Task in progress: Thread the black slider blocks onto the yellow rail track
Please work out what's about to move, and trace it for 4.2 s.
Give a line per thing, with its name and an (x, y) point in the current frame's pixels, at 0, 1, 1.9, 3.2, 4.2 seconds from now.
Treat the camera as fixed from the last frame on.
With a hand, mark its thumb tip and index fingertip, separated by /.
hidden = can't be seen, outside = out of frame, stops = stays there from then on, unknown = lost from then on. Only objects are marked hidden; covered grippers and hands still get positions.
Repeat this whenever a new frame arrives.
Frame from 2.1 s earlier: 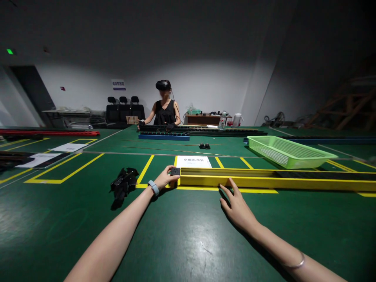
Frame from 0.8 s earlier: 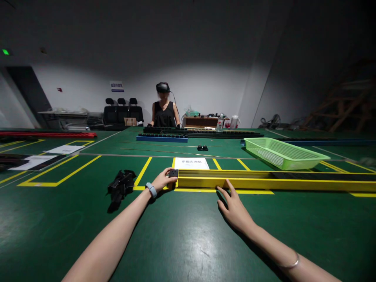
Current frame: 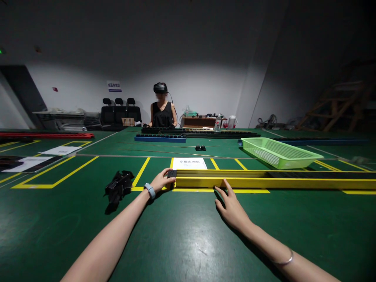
black slider block: (172, 174) (173, 173) (178, 173) (182, 173) (187, 174)
left hand: (176, 179)/(174, 170) (175, 178)/(172, 171) (172, 173)/(173, 170) (172, 168)/(169, 177) (179, 167)/(178, 175)

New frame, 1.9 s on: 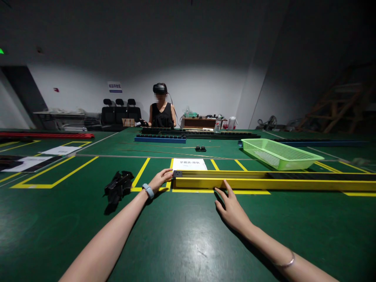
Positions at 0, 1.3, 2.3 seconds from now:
black slider block: (177, 174) (182, 173) (187, 175)
left hand: (172, 173)/(173, 170) (172, 169)/(169, 178) (179, 168)/(178, 175)

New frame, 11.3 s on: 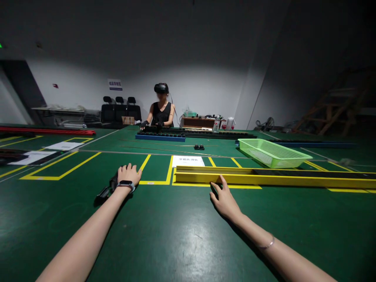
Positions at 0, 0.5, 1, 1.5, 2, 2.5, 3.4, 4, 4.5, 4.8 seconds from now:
black slider block: hidden hidden hidden hidden hidden hidden (168, 159) (164, 162) (170, 167) (171, 168)
pile of black slider blocks: (113, 186) (113, 185) (123, 179) (131, 173) (150, 169) (149, 171) (149, 166) stops
left hand: (141, 170)/(137, 167) (142, 170)/(138, 167) (108, 181)/(104, 169) (132, 183)/(133, 165) (152, 178)/(153, 165) (139, 177)/(141, 170) (174, 161)/(173, 163) (168, 162)/(168, 165) (172, 166)/(171, 168) (172, 165)/(172, 168)

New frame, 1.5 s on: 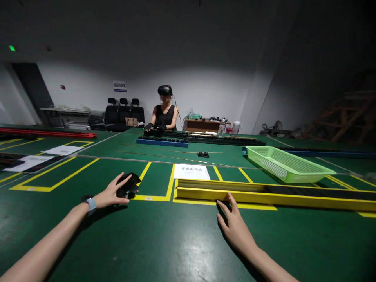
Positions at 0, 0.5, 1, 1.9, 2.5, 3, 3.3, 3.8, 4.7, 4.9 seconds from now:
black slider block: hidden hidden hidden (168, 173) (164, 174) (171, 181) (172, 182) stops
pile of black slider blocks: (128, 186) (149, 181) stops
left hand: (128, 198)/(130, 176) (151, 192)/(153, 176) (135, 192)/(139, 182) (175, 175)/(174, 176) (169, 176)/(168, 177) (173, 180)/(172, 182) (173, 179)/(173, 181) (174, 179)/(173, 182) stops

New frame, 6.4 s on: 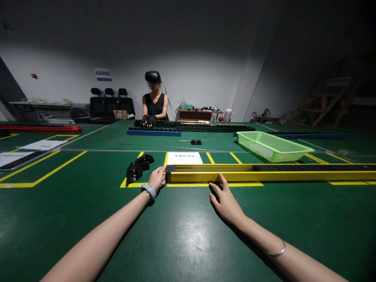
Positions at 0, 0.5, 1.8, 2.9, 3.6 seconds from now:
black slider block: (170, 169) (174, 169) (182, 168) (194, 167) (196, 167)
left hand: (167, 166)/(167, 172) (169, 167)/(170, 171) (175, 161)/(181, 169) (190, 171)/(194, 169) (191, 172)/(198, 171)

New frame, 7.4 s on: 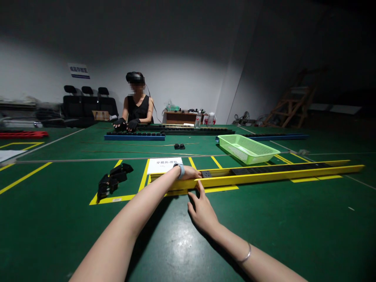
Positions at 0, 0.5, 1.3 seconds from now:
black slider block: (206, 174) (213, 173) (223, 173)

